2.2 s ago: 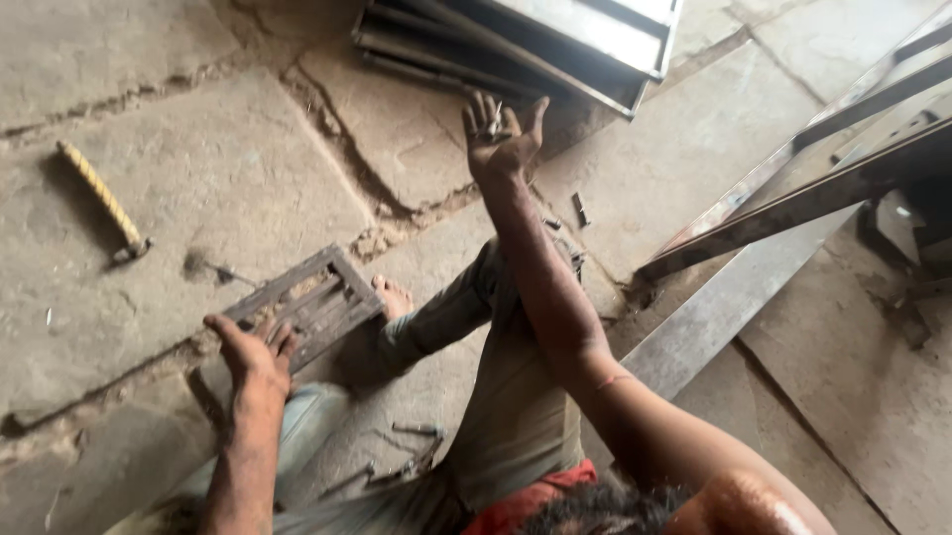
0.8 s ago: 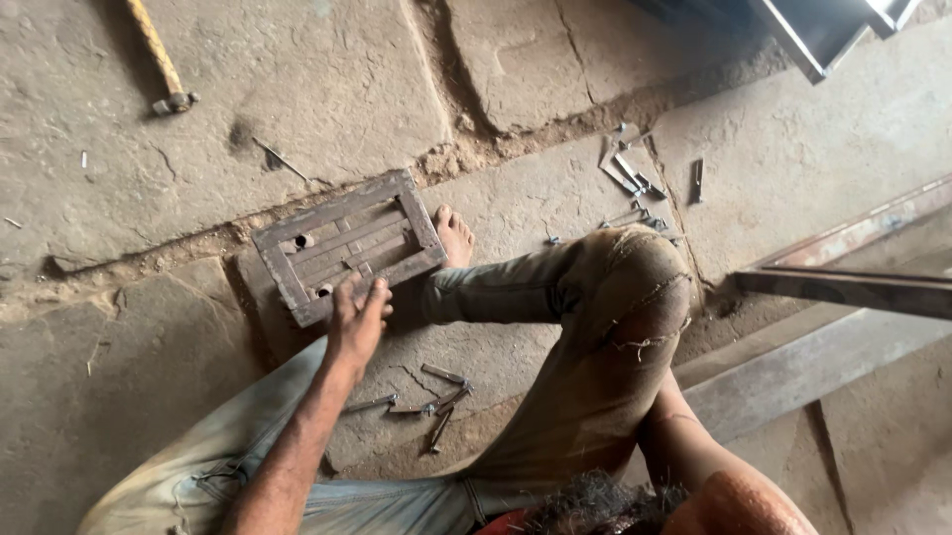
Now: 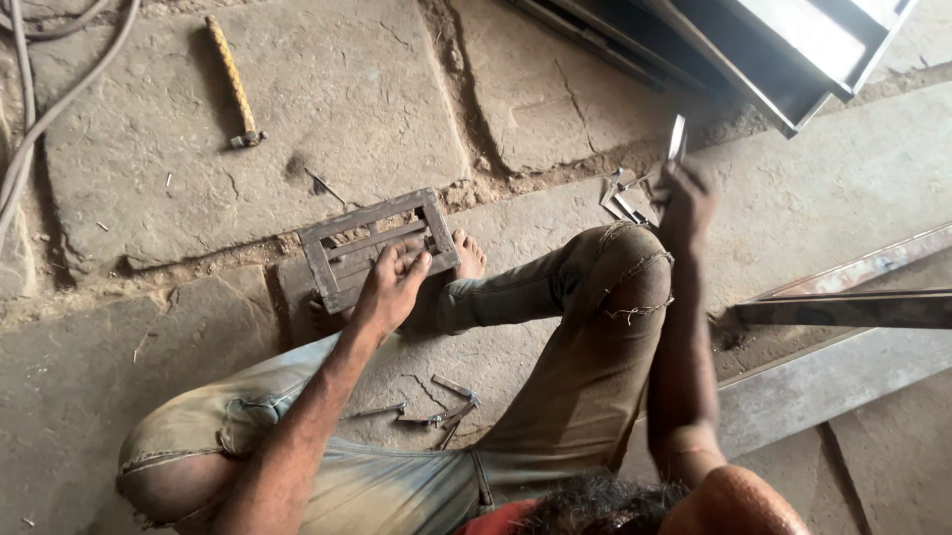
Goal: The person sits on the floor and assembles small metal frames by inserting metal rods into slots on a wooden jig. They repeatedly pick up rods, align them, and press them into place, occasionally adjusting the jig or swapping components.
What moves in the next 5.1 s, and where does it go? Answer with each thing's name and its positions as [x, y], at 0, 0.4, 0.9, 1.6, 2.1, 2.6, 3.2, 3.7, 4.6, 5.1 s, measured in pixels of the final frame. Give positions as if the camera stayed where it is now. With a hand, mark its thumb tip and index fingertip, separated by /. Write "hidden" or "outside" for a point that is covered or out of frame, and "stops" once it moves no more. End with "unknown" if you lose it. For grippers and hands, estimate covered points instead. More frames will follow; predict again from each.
small L-shaped metal rod assembly: [675, 146] [381, 223] [351, 250] [378, 253] [385, 263] [389, 259] [403, 247] [378, 283] [383, 248] [397, 239]
left hand: [423, 261]/[414, 248] [333, 220]/[349, 196] [349, 240]/[361, 233] [379, 255]/[391, 247] [381, 271]/[389, 256] [389, 262]/[387, 234] [393, 282]/[377, 214] [377, 244]/[402, 259] [383, 251]/[389, 232] [361, 253]/[375, 208]
right hand: [665, 172]/[659, 165] [423, 231]/[408, 211] [393, 287]/[374, 264] [411, 284]/[391, 269] [424, 290]/[403, 281] [416, 292]/[400, 282] [421, 253]/[416, 251] [405, 305]/[399, 298] [411, 278]/[405, 263] [428, 250]/[417, 245]

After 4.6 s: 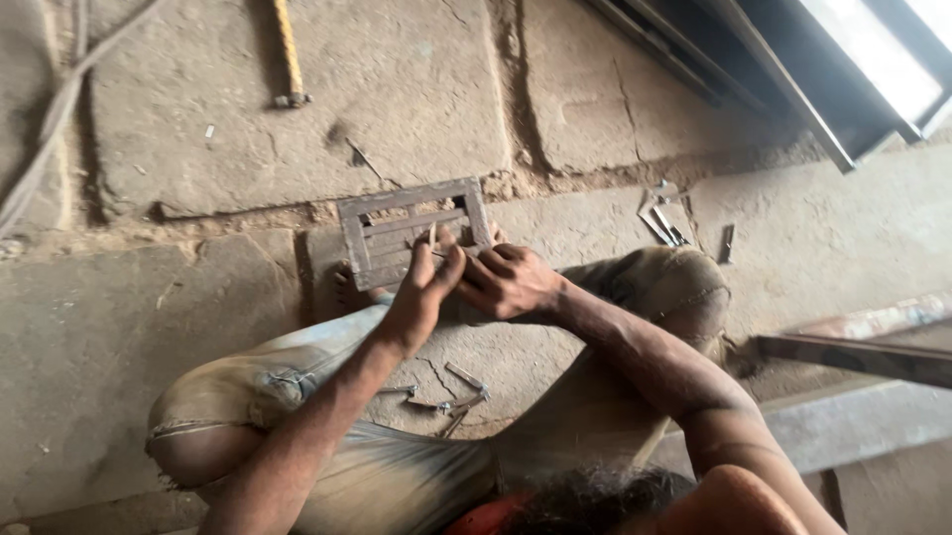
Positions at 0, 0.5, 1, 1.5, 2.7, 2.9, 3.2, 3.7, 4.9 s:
small L-shaped metal rod assembly: [436, 247] [453, 241] [427, 276] [420, 270] [417, 267] [452, 291] [443, 288] [433, 278] [424, 266]
left hand: [439, 253]/[440, 229] [420, 254]/[434, 205] [431, 254]/[423, 277] [398, 239]/[416, 272] [377, 219]/[406, 253] [429, 259]/[433, 280] [445, 281]/[428, 286] [398, 227]/[424, 264] [382, 212]/[409, 253]
right hand: [459, 280]/[455, 264] [481, 255]/[471, 248] [454, 301]/[441, 297] [452, 283]/[456, 235] [455, 318]/[461, 258] [467, 300]/[457, 282] [463, 264]/[451, 268] [452, 297]/[447, 276] [453, 293]/[447, 258]

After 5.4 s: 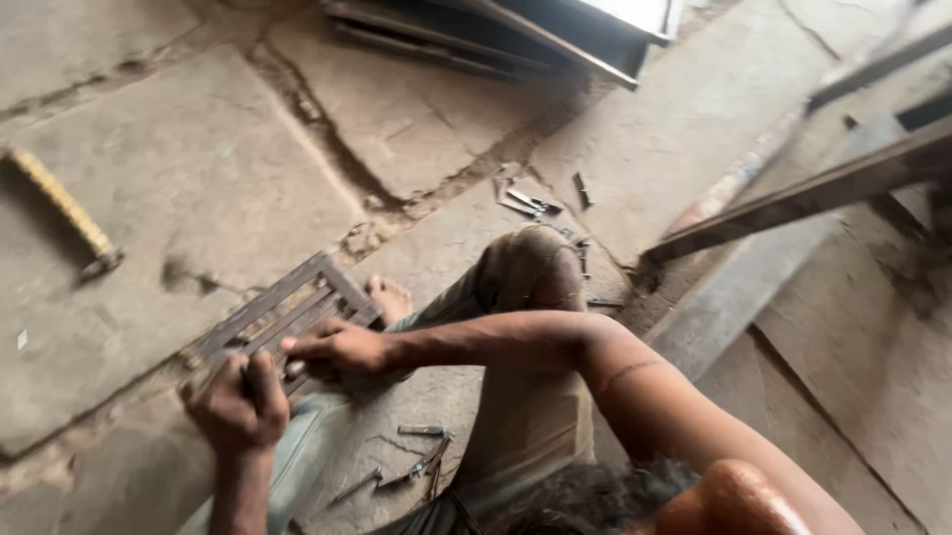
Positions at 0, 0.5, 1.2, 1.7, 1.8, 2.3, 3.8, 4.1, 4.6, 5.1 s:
small L-shaped metal rod assembly: [289, 367] [291, 367] [292, 349] [277, 368] [282, 372] [300, 374] [274, 348] [289, 338] [281, 344] [288, 366]
left hand: [267, 350]/[267, 372] [222, 328]/[265, 351] [253, 339]/[262, 358] [201, 334]/[239, 353] [213, 330]/[253, 357] [267, 352]/[275, 382] [207, 320]/[257, 347] [238, 319]/[268, 342] [195, 323]/[242, 347] [254, 331]/[277, 354]
right hand: [291, 341]/[304, 363] [329, 384]/[305, 362] [292, 334]/[298, 357] [316, 372]/[292, 358] [321, 376]/[298, 360] [304, 361]/[301, 366] [308, 358]/[287, 325] [310, 342]/[306, 334] [297, 359]/[287, 312] [310, 351]/[297, 343]

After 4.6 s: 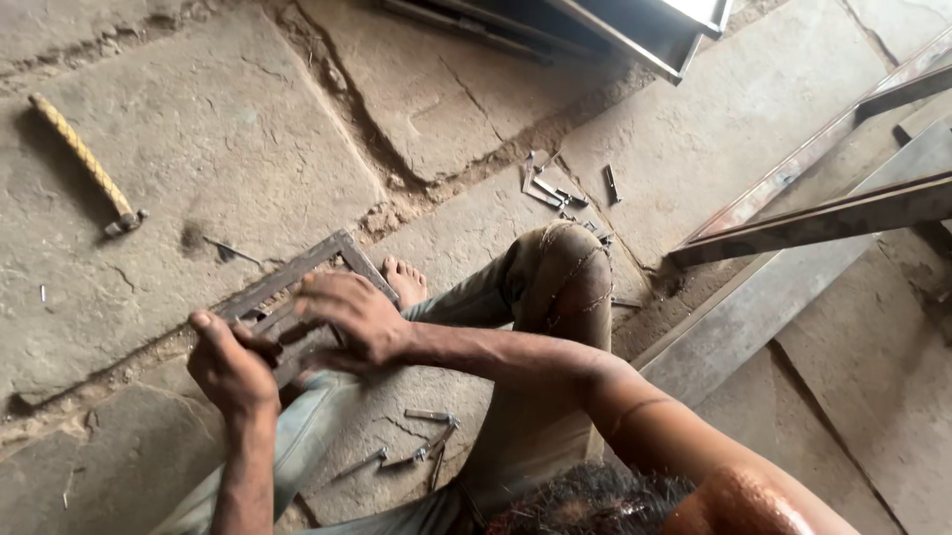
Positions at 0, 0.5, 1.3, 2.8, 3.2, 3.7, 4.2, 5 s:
small L-shaped metal rod assembly: [289, 339] [295, 360] [289, 352] [285, 351] [307, 363] [292, 348] [300, 355] [311, 352]
left hand: [203, 315]/[250, 339] [261, 325]/[284, 348] [224, 315]/[266, 345] [222, 320]/[257, 343] [281, 341]/[278, 362] [245, 327]/[258, 359] [246, 322]/[261, 348] [256, 345]/[280, 361]
right hand: [305, 355]/[295, 307] [317, 345]/[305, 337] [316, 371]/[288, 334] [317, 312]/[303, 338] [317, 330]/[316, 362] [320, 308]/[315, 272] [404, 276]/[455, 196] [345, 321]/[314, 333]

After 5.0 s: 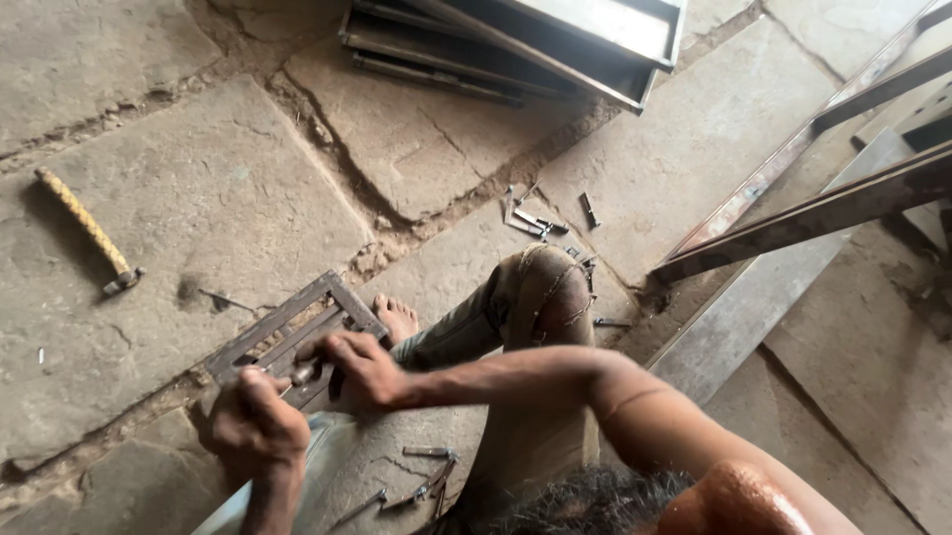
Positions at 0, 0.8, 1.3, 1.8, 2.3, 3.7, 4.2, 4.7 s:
small L-shaped metal rod assembly: [300, 376] [275, 374] [284, 370] [276, 383] [308, 371] [309, 372] [303, 380] [286, 384]
left hand: [245, 371]/[270, 388] [178, 362]/[227, 373] [209, 368]/[252, 390] [194, 361]/[247, 378] [265, 353]/[273, 379] [280, 373]/[278, 390] [268, 384]/[277, 400] [199, 378]/[250, 384]
right hand: [333, 344]/[303, 360] [315, 395]/[285, 344] [313, 345]/[309, 353] [304, 376]/[290, 345] [302, 334]/[318, 371] [311, 364]/[310, 342] [309, 346]/[326, 368] [314, 375]/[309, 361]

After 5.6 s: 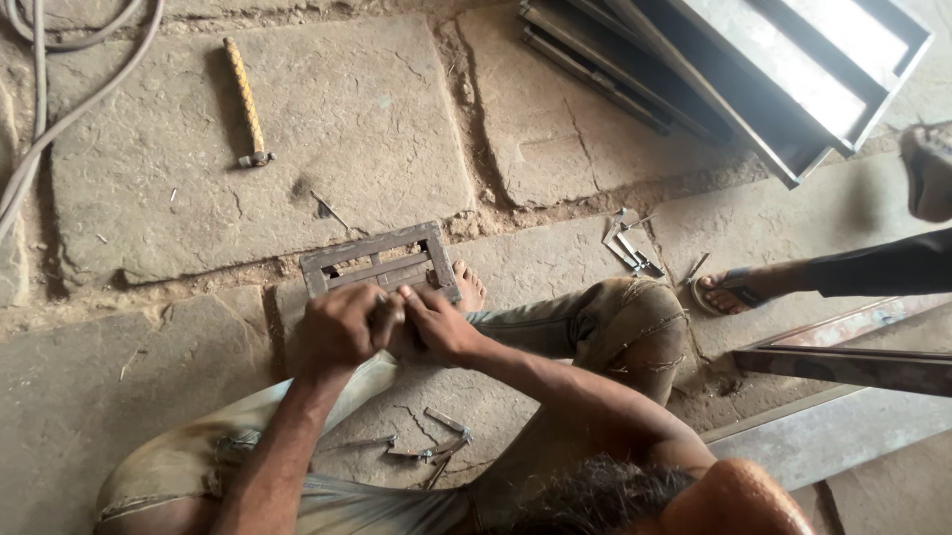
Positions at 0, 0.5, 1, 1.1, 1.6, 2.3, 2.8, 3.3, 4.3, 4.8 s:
small L-shaped metal rod assembly: [399, 308] [398, 312] [386, 298] [396, 306] [387, 297] [375, 309] [382, 310] [375, 303] [391, 290] [395, 291]
left hand: [388, 294]/[372, 306] [393, 306]/[375, 308] [345, 266]/[359, 292] [378, 281]/[371, 300] [331, 258]/[355, 283] [347, 254]/[360, 300] [336, 258]/[358, 293] [351, 252]/[370, 285] [390, 285]/[391, 273] [391, 287]/[392, 276]
right hand: [407, 292]/[392, 305] [411, 283]/[402, 319] [405, 296]/[406, 292] [405, 289]/[403, 296] [410, 324]/[409, 284] [398, 324]/[379, 303] [420, 284]/[380, 323] [407, 336]/[397, 320] [395, 333]/[394, 315] [401, 334]/[399, 327]

